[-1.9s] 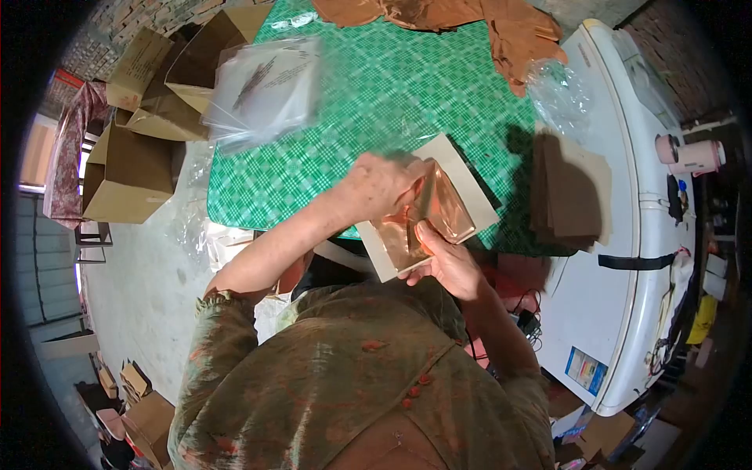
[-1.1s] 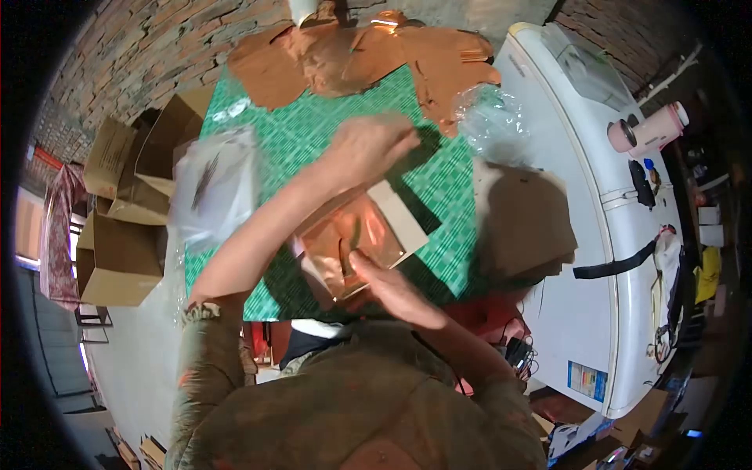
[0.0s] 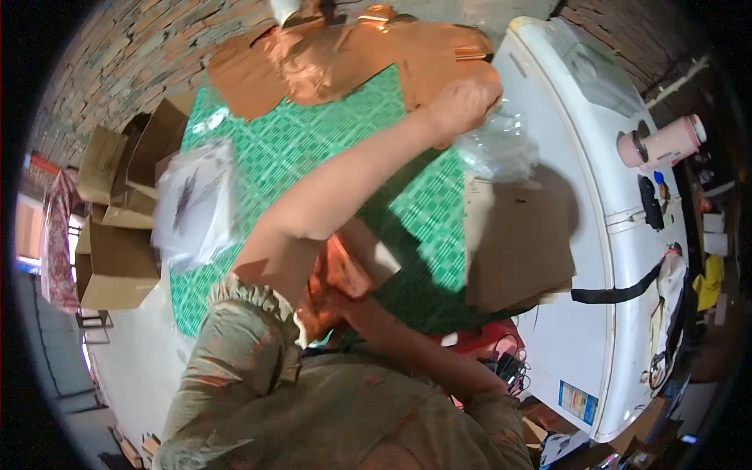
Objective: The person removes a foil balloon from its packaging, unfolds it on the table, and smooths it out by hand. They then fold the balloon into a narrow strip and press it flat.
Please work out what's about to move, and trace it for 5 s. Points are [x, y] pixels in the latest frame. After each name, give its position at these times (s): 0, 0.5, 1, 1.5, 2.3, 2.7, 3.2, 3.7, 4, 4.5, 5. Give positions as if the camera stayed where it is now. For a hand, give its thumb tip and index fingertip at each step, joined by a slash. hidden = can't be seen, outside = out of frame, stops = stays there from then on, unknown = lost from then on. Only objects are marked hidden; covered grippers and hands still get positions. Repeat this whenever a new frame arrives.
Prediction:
packaged copper foil balloon with cardboard backing: [344, 274] [338, 272] [330, 296] [317, 313] [328, 345] [327, 350] [324, 351] [320, 341] [321, 337] [314, 325] [315, 318]
left hand: [490, 103]/[492, 97] [309, 254]/[314, 244] [319, 285]/[338, 270] [253, 344]/[258, 339] [288, 374]/[294, 355] [280, 380]/[287, 371] [284, 395]/[291, 371] [279, 384]/[287, 368] [277, 375]/[285, 375] [283, 376]/[286, 369] [282, 370]/[287, 357]
right hand: [322, 295]/[314, 301] [326, 284]/[312, 284] [310, 310]/[304, 308] [312, 334]/[297, 332] [380, 374]/[365, 356] [367, 365]/[361, 358] [370, 364]/[371, 364] [373, 367]/[366, 354] [371, 362]/[370, 359] [351, 366]/[358, 349] [364, 351]/[361, 343]

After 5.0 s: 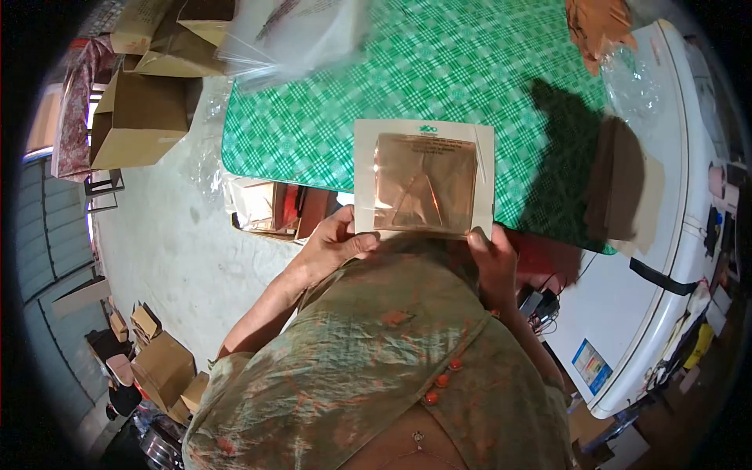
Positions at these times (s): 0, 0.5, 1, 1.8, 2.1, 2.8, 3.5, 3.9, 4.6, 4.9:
packaged copper foil balloon with cardboard backing: [424, 180] [422, 190] [424, 181] [423, 181] [423, 180] [442, 115] stops
left hand: [374, 234]/[379, 219] [377, 249]/[382, 228] [376, 239]/[379, 229] [386, 242]/[382, 201] [386, 239]/[382, 211] [386, 183]/[377, 173] [461, 169]/[463, 152] [465, 159]/[482, 133] [469, 176]/[495, 135] [470, 182]/[495, 140]
right hand: [473, 235]/[467, 225] [473, 239]/[465, 229] [470, 239]/[468, 232] [465, 242]/[471, 226] [465, 242]/[472, 228] [498, 196]/[520, 179] [429, 221]/[442, 179] [430, 217]/[440, 178] [442, 218]/[454, 182] [489, 217]/[500, 192]

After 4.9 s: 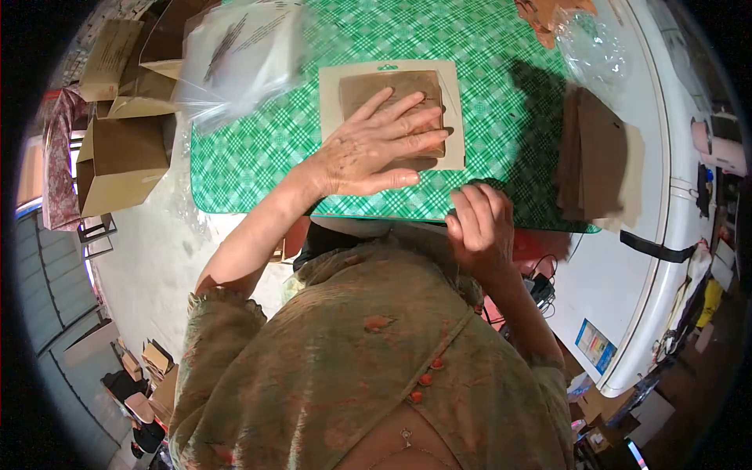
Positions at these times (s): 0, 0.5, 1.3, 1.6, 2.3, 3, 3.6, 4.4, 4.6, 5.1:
packaged copper foil balloon with cardboard backing: [391, 116] [391, 116] [391, 116] [391, 116] [391, 116] [391, 116] [391, 116] [393, 155] stops
left hand: [419, 188]/[443, 138] [417, 166]/[442, 146] [418, 169]/[442, 147] unknown
right hand: [450, 218]/[457, 191] [470, 211]/[464, 192] [469, 201]/[467, 193] [470, 194]/[472, 186] [437, 244]/[441, 236] [451, 263]/[455, 225] [455, 226]/[449, 213] [444, 206]/[449, 209] [447, 203]/[449, 208] [451, 197]/[449, 168]

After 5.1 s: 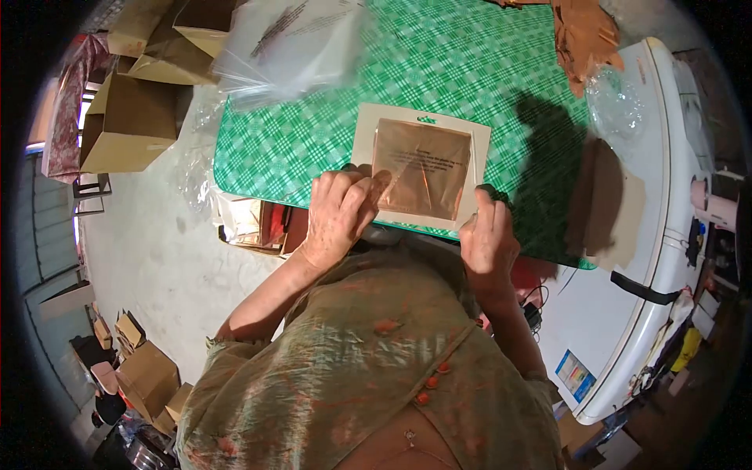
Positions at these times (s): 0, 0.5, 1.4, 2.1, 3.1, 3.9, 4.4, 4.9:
packaged copper foil balloon with cardboard backing: [421, 167] [396, 175] [400, 166] [423, 115] [153, 211] hidden hidden hidden
left hand: [373, 198]/[374, 181] [341, 226]/[334, 212] [335, 219]/[343, 211] [348, 139]/[344, 129] [165, 245]/[172, 243] [171, 296]/[176, 276] unknown
right hand: [475, 220]/[478, 193] [472, 203]/[461, 170] [471, 158]/[476, 149] [491, 137]/[503, 132] [456, 194]/[450, 187] unknown

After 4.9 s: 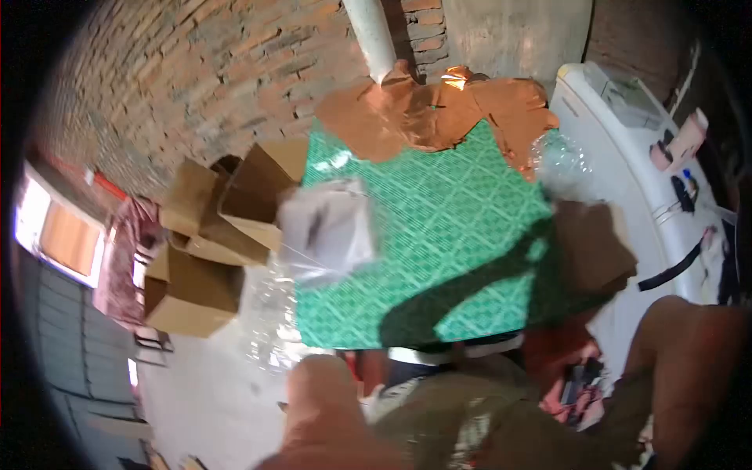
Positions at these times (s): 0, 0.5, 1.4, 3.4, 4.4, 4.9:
left hand: outside [393, 417]/[444, 377] [393, 392]/[438, 347] outside [348, 436]/[407, 397] [344, 254]/[349, 242]
right hand: [671, 350]/[712, 309] [658, 324]/[693, 289] [665, 290]/[688, 249] [681, 289]/[692, 245] [403, 211]/[393, 211] [358, 231]/[352, 225]

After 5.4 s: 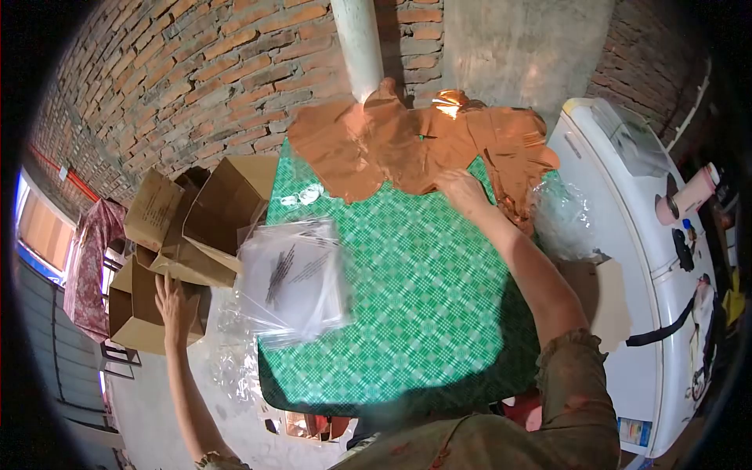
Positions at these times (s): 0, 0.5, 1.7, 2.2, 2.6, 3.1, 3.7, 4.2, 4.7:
copper letter A foil balloon: [425, 147] [420, 149] [407, 308] [409, 324] [421, 310] stops
left hand: [192, 299]/[175, 279] [369, 193]/[371, 176] [393, 386]/[398, 370] [399, 372]/[390, 331] [405, 360]/[399, 318] [386, 307]/[377, 268] [370, 193]/[367, 181] [353, 183]/[351, 181] [351, 183]/[347, 184]
right hand: [442, 188]/[439, 183] [432, 170]/[445, 171] [449, 392]/[443, 383] [450, 341]/[459, 298] [459, 302]/[477, 279] [386, 196]/[378, 191] [372, 183]/[367, 171] [362, 182]/[367, 176] [367, 176]/[372, 173]

